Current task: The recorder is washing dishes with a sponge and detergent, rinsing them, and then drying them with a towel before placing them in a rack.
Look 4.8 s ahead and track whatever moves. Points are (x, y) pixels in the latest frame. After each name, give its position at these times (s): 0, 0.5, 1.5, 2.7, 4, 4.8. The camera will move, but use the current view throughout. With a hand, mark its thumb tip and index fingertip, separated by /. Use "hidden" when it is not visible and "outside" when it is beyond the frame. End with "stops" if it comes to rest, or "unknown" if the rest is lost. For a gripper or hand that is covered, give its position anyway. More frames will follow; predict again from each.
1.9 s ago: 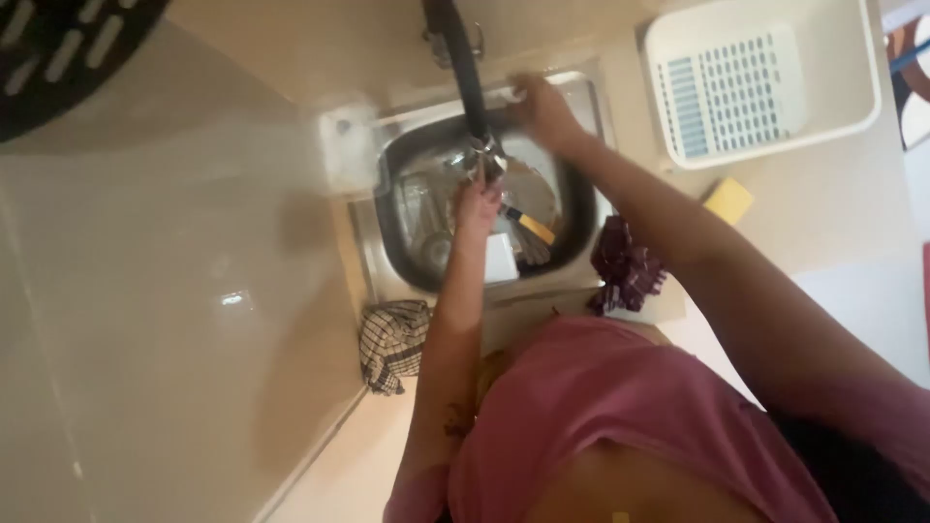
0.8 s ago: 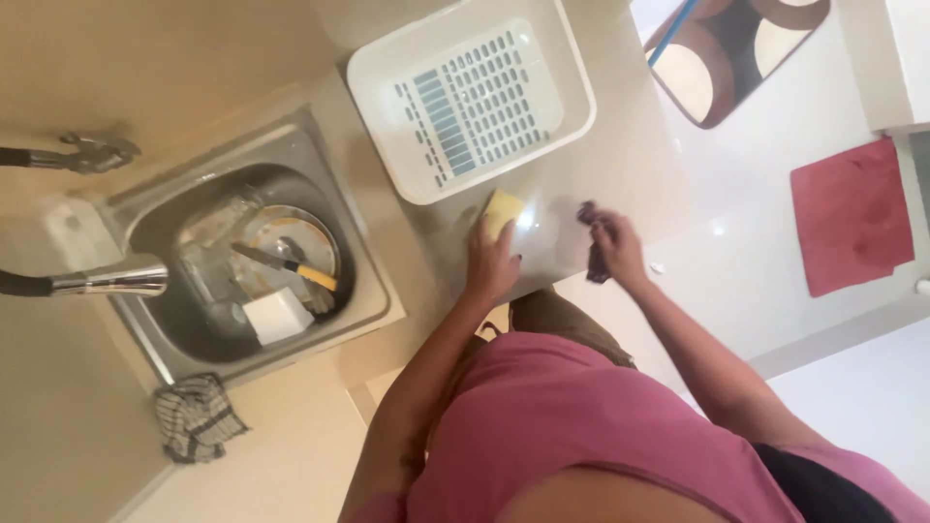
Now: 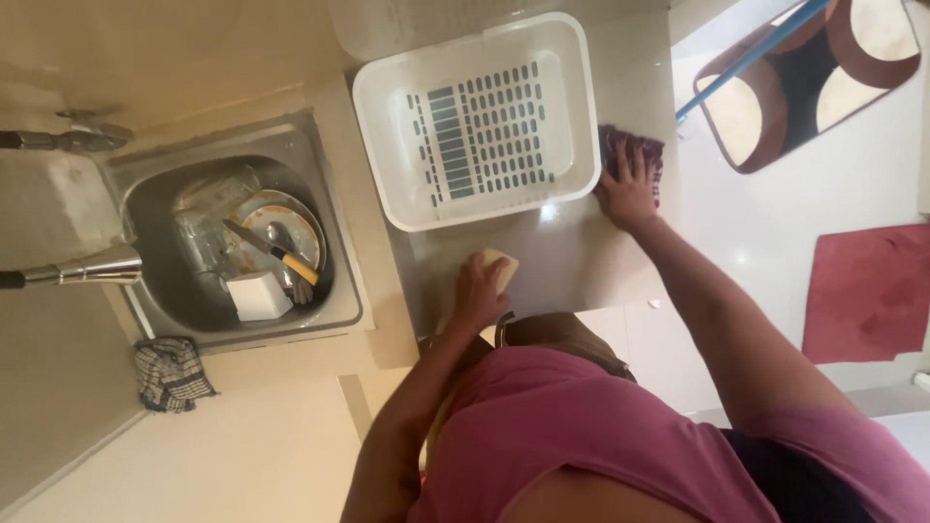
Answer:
purple cloth: (631, 160) (630, 43) (561, 224) (610, 293) stops
yellow sponge: (497, 269) (527, 204) (480, 248) (451, 297) stops
checkered cloth: (171, 373) (171, 373) (171, 373) (185, 388) (466, 361) (494, 342)
left hand: (501, 295)/(502, 260) (519, 266)/(512, 221) (529, 271)/(518, 230) (208, 363)/(190, 361) (288, 353)/(306, 338) (347, 358)/(342, 346)
right hand: (593, 190)/(593, 161) (590, 69)/(590, 37) (570, 233)/(564, 215) (363, 290)/(345, 270) (479, 363)/(484, 342) (498, 347)/(504, 308)

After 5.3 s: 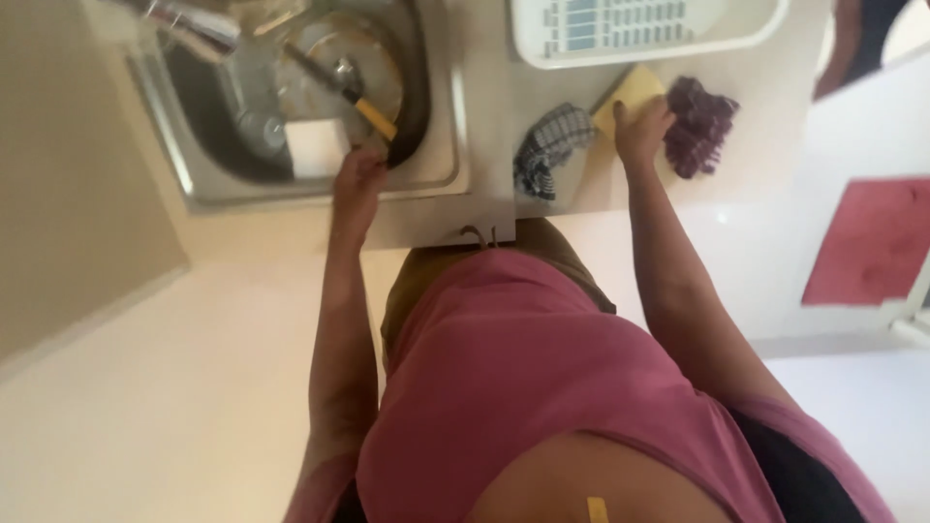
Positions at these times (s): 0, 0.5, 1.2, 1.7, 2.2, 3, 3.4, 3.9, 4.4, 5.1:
yellow sponge: (629, 102) (702, 131) (477, 133) (473, 155) (504, 129) stops
clear bottle of green detergent: hidden hidden hidden hidden (37, 170) (185, 175) (233, 135) (243, 138) (187, 112) (145, 92)
red bottle cap: hidden hidden hidden hidden outside (116, 183) (210, 110) (257, 38) (214, 176) (218, 208)
clear plastic container: outside outside outside outside outside outside (134, 26) (137, 64) (141, 104) (147, 136)
left hand: (382, 168)/(378, 153) (308, 152)/(303, 143) outside outside (23, 235)/outside (90, 162)/(127, 190) (195, 86)/(200, 90) (233, 16)/(235, 14) (188, 149)/(191, 135) (202, 186)/(206, 176)
right hand: (621, 106)/(665, 97) (677, 138)/(743, 126) (422, 172)/(461, 121) (402, 141)/(429, 90) (149, 223)/(101, 132) (263, 199)/(214, 148) (281, 179)/(249, 119) (286, 189)/(257, 122) (247, 146)/(185, 81) (227, 94)/(124, 60)

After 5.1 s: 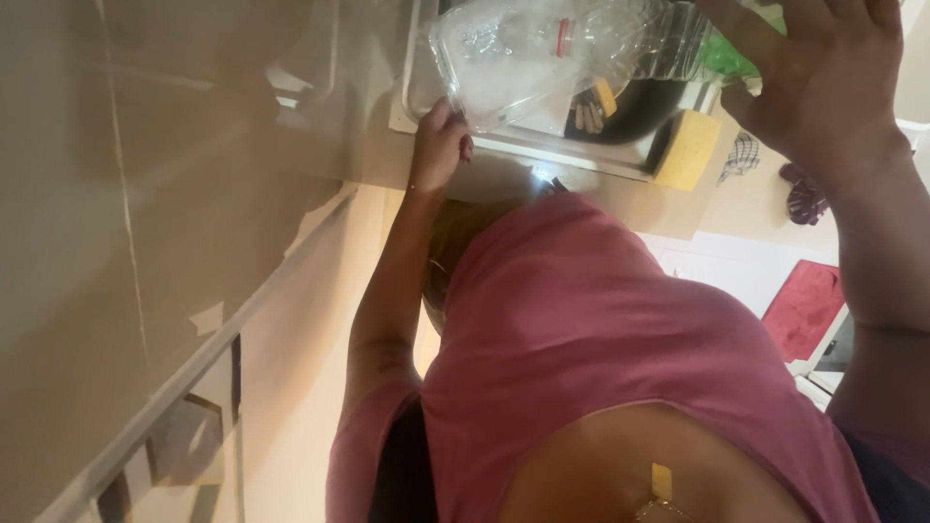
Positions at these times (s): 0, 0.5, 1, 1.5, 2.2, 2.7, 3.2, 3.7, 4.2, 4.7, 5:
clear bottle of green detergent: (654, 41) (660, 45) (665, 49) (668, 50) (669, 59) (668, 60) (673, 62) (693, 68) (705, 67) (706, 65) (713, 59)
red bottle cap: (466, 147) (473, 150) (474, 152) (477, 157) (481, 163) stops
clear plastic container: (509, 61) (518, 66) (519, 69) (534, 64) (540, 75) (541, 73) (545, 76) (558, 77) (559, 73) stops
left hand: (463, 120)/(471, 111) (473, 120)/(483, 105) (475, 121)/(484, 103) (480, 129)/(491, 115) (488, 132)/(495, 119) (489, 132)/(497, 126) stops
right hand: (767, 81)/(734, 20) (773, 85)/(730, 24) (762, 75)/(746, 10) (758, 76)/(730, 16) (761, 77)/(725, 25) (762, 72)/(725, 20) (767, 76)/(722, 23) (779, 101)/(735, 16) (796, 103)/(771, 22) (787, 107)/(759, 6) (805, 104)/(771, 8)

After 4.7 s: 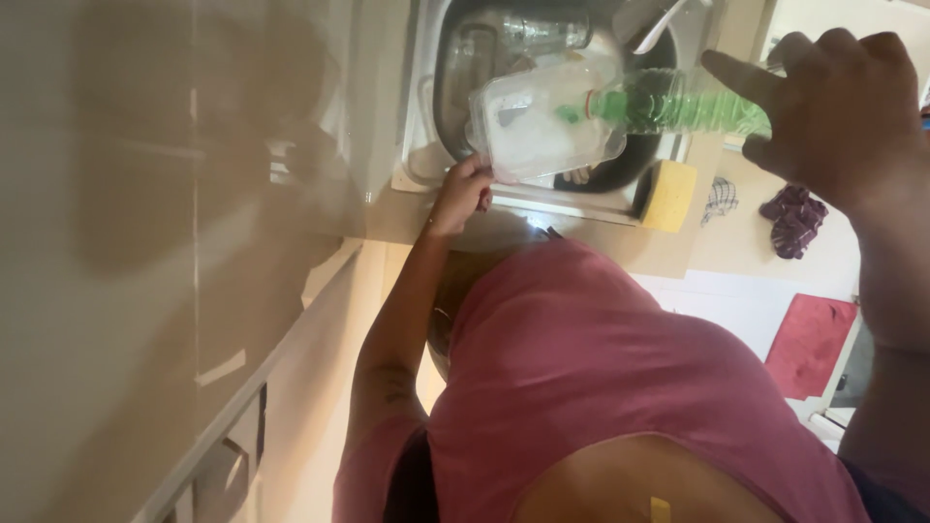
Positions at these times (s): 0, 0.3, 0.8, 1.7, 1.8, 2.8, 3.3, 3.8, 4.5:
clear bottle of green detergent: (676, 103) (681, 97) (666, 113) (616, 141) (612, 145) (599, 159) (586, 167) (590, 141) (580, 155)
red bottle cap: (484, 200) (482, 200) (480, 200) (470, 177) (471, 175) (479, 49) (477, 78) (515, 99) (512, 126)
clear plastic container: (548, 118) (556, 110) (575, 98) (790, 13) (817, 3) outside outside stops
left hand: (491, 172)/(500, 167) (489, 171)/(497, 165) (488, 172)/(496, 164) (476, 147)/(485, 135) (477, 144)/(487, 131) (464, 16)/(468, 13) (461, 46)/(487, 51) (507, 85)/(519, 91) (520, 91)/(513, 128)
right hand: (752, 135)/(714, 52) (768, 131)/(725, 53) (734, 157)/(702, 77) (603, 207)/(637, 141) (594, 210)/(631, 144) (593, 218)/(621, 152) (586, 222)/(610, 155) (603, 193)/(634, 122) (609, 194)/(614, 137)

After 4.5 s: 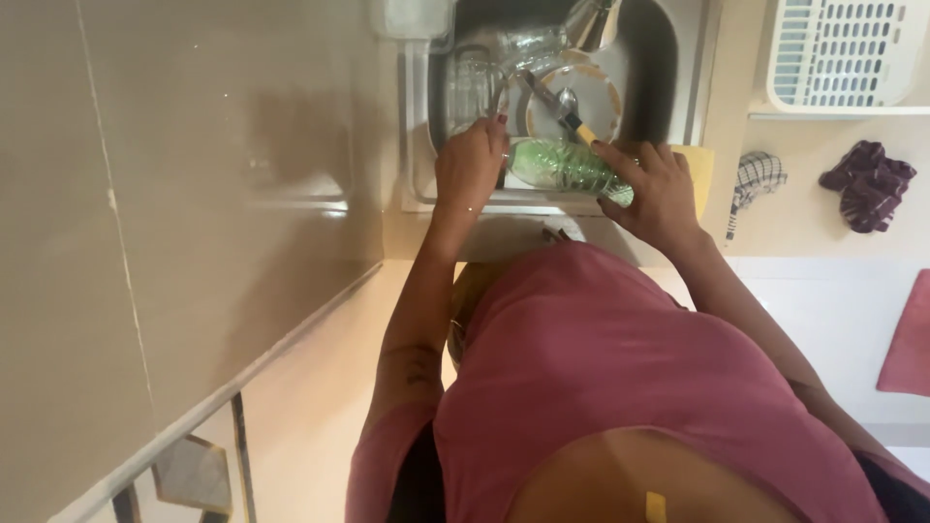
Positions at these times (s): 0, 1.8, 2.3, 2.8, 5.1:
clear plastic container: (414, 16) (414, 16) (414, 16) (414, 16) (547, 39)
left hand: (499, 116)/(501, 149) (460, 126)/(461, 121) (473, 139)/(468, 134) (434, 34)/(449, 59) (521, 105)/(519, 86)

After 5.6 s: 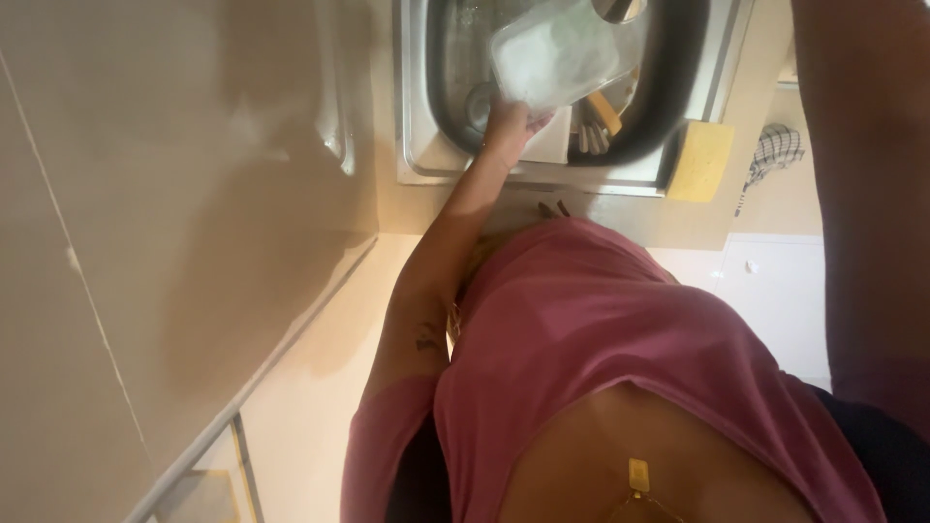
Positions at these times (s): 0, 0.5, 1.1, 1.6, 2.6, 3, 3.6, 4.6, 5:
yellow sponge: (700, 161) (700, 161) (699, 191) (554, 127) outside hidden hidden (599, 126) (610, 129)
clear plastic container: (564, 49) (486, 32) (424, 9) outside outside outside outside (388, 1) (388, 1)
white square dish: (548, 138) (548, 138) (548, 138) (548, 138) (548, 138) (548, 138) (548, 138) (540, 157) (530, 138)
left hand: (528, 112)/(528, 83) (511, 77)/(505, 83) outside/(460, 5) (415, 16)/(442, 37) (429, 9)/(452, 15) (428, 17)/(446, 26) (428, 11)/(450, 7) (532, 170)/(547, 115) (537, 147)/(519, 95)

